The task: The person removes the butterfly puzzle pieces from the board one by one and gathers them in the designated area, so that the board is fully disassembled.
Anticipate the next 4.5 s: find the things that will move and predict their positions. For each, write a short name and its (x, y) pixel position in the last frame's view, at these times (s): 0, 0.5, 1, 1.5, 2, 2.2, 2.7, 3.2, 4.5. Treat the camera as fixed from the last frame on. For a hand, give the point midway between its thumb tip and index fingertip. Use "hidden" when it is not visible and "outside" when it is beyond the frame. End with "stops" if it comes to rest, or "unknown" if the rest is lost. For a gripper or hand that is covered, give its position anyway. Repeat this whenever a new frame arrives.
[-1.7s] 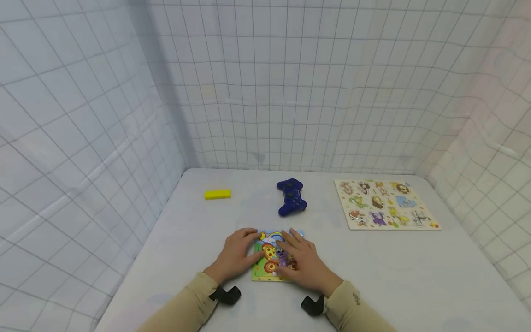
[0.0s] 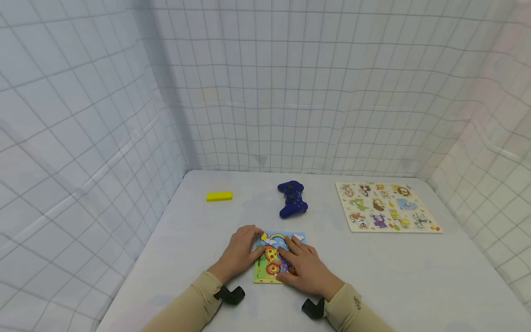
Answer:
sun puzzle piece: (267, 241) (268, 240) (267, 240) (267, 240) (234, 227) (222, 230) (207, 234) (208, 236) hidden
left hand: (256, 241) (257, 240) (256, 238) (252, 235) (220, 224) (208, 226) (193, 230) (193, 233) (218, 229)

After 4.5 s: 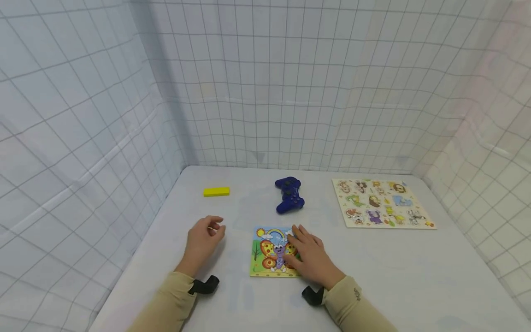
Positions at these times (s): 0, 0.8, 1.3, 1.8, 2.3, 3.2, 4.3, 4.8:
rainbow puzzle piece: (278, 236) (278, 236) (276, 237) (278, 236) (279, 236) (265, 230) (225, 234) (225, 234)
left hand: (215, 224) (260, 237) (262, 236) (262, 236) (262, 235) (249, 227) (209, 231) (209, 232)

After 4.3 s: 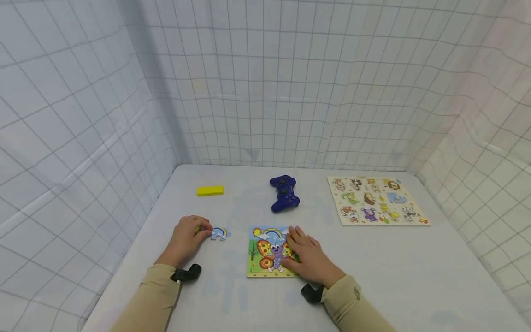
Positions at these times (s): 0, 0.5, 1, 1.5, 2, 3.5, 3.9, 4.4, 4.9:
cloud and wing tip puzzle piece: (285, 233) (285, 233) (285, 233) (285, 233) (285, 233) (289, 238) (289, 238) (282, 233) (236, 225)
left hand: (203, 231) (203, 232) (204, 230) (260, 238) (272, 240) (275, 240) (276, 239) (267, 234) (224, 228)

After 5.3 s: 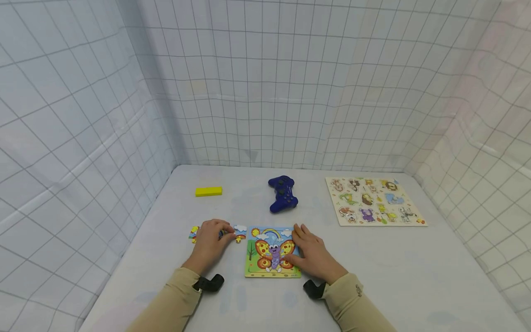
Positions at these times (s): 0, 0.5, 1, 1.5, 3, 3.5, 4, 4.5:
left hand: (226, 234) (226, 236) (226, 236) (227, 232) (249, 247) stops

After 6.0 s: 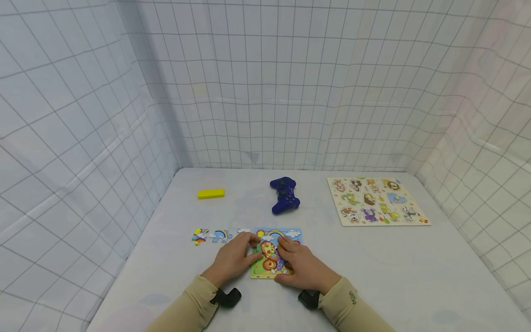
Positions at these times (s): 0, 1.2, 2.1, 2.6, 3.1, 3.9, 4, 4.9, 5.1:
tree and yellow wing puzzle piece: (265, 248) (265, 248) (265, 249) (265, 248) (265, 248) (225, 234) (210, 234) (198, 254) (197, 254)
left hand: (252, 248) (254, 247) (254, 246) (256, 252) (255, 252) (215, 240) (201, 238) (184, 250) (184, 250)

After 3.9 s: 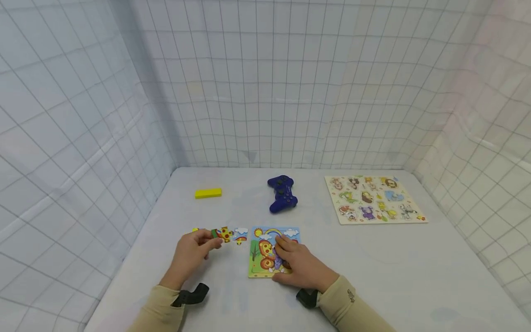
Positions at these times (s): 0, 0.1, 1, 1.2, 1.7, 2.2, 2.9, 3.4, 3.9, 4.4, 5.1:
tree and yellow wing puzzle piece: (222, 234) (207, 234) (195, 254) (195, 255) (195, 255) (193, 256) stops
purple butterfly face puzzle piece: hidden hidden hidden hidden hidden hidden hidden (278, 254) (278, 254) (277, 252) (234, 254)
left hand: (213, 240) (198, 239) (181, 250) (181, 251) (180, 251) (204, 241) (259, 249) (261, 249) (262, 247) (263, 244) (221, 244)
right hand: (265, 259) (265, 260) (265, 260) (265, 259) (264, 260) (265, 261) (266, 260) (276, 254) unknown

